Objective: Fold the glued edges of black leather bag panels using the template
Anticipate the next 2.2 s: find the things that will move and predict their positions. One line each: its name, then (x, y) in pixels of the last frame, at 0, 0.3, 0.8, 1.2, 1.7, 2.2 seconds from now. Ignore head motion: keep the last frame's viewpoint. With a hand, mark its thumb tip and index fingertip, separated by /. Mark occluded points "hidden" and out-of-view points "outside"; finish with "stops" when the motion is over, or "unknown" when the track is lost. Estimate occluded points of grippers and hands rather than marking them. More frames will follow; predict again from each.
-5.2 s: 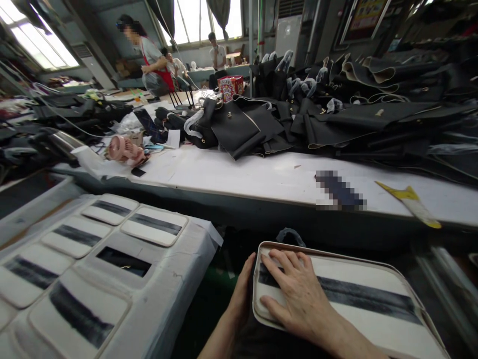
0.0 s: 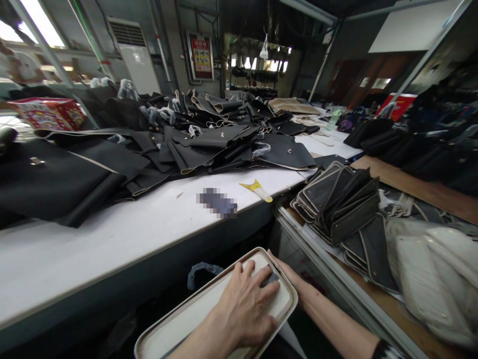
cream base panel with black stripe: (220, 314) (217, 319) (216, 322) (215, 328) stops
black leather bag with wrapped handle: (217, 281) (213, 284) (212, 286) (211, 288) (209, 288) (203, 288)
left hand: (280, 322)/(280, 290) (278, 323)/(277, 292) (275, 323)/(274, 291) (275, 323)/(273, 291) (273, 323)/(269, 294) (239, 321)/(243, 309)
right hand: (271, 248)/(260, 261) (276, 263)/(265, 265) (276, 261)/(270, 271) (268, 268)/(267, 277) (264, 271)/(269, 278) (262, 272)/(263, 279)

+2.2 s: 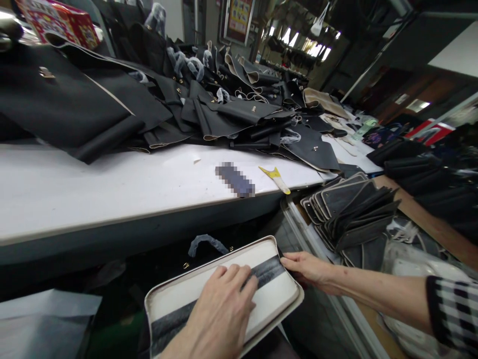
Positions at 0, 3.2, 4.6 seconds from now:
cream base panel with black stripe: (223, 297) (245, 270) (230, 300)
left hand: (256, 302)/(259, 291) (261, 257)/(263, 243) (214, 274)/(205, 277)
right hand: (279, 260)/(274, 267) (216, 235)/(220, 240) (204, 241)/(219, 257)

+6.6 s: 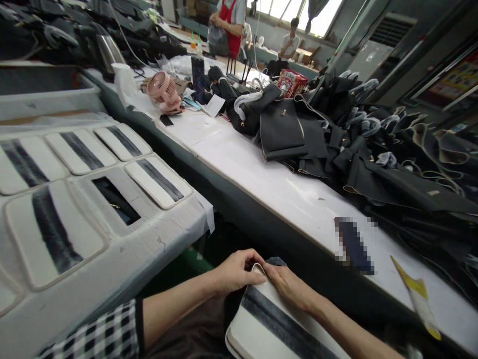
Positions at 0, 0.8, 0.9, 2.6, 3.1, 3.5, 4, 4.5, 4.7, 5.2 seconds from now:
cream base panel with black stripe: (282, 325) (312, 341) (312, 341) (312, 358) (318, 358) outside outside (315, 356) (317, 354) outside
black leather bag with wrapped handle: (275, 271) (300, 294) (301, 294) (319, 325) (324, 328) (323, 325) (320, 325) outside outside outside
left hand: (265, 281)/(264, 269) (280, 278)/(270, 275) (279, 277)/(269, 274) outside outside outside outside outside outside outside
right hand: (265, 263)/(263, 284) (342, 322)/(318, 303) (348, 326)/(324, 308) unknown

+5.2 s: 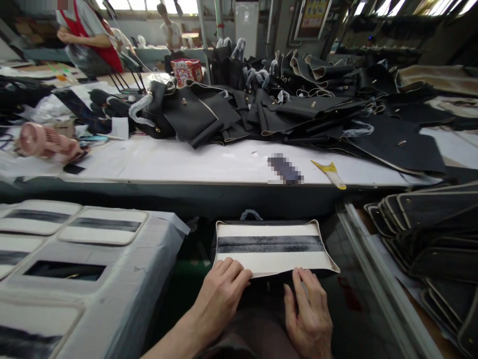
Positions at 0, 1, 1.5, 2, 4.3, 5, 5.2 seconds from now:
cream base panel with black stripe: (270, 244) (266, 244) (264, 243) (272, 242) (282, 247) (286, 245) (286, 244)
black leather bag with wrapped handle: (269, 283) (259, 277) (280, 273) (305, 270) (307, 284) (315, 288) (314, 286)
yellow scraper tool with taped handle: (330, 174) (330, 174) (330, 174) (330, 174) hidden (342, 303) (340, 299)
left hand: (245, 281)/(249, 283) (226, 275)/(224, 278) (221, 269)/(219, 264) (232, 272)/(253, 233) (320, 271)/(349, 271) (328, 256)/(344, 267) (328, 256)/(345, 269)
right hand: (288, 289)/(296, 270) (251, 293)/(249, 274) (240, 293)/(236, 275) (279, 265)/(271, 253) unknown

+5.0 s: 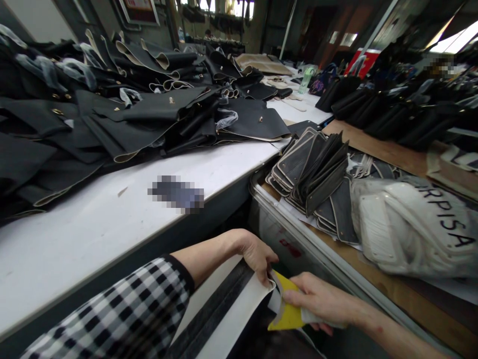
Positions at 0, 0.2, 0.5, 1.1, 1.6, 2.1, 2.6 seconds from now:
cream base panel with black stripe: (217, 309) (216, 307) (217, 305) (219, 302) (214, 308) (216, 321) (220, 313)
black leather bag with wrapped handle: (265, 339) (264, 338) (262, 337) (256, 333) (247, 342) outside outside
yellow scraper tool with taped handle: (291, 310) (288, 310) (285, 310) (271, 308) (260, 307) (258, 323) (305, 331)
left hand: (259, 285)/(277, 267) (260, 284)/(278, 269) (258, 280)/(277, 272) (259, 278)/(277, 276) (268, 280)/(265, 275) (269, 293)/(262, 277) (266, 287)/(263, 275)
right hand: (284, 295)/(289, 308) (280, 294)/(286, 308) (276, 292)/(284, 313) (265, 287)/(271, 312) (256, 283)/(257, 317) (262, 292)/(250, 326) (285, 322)/outside

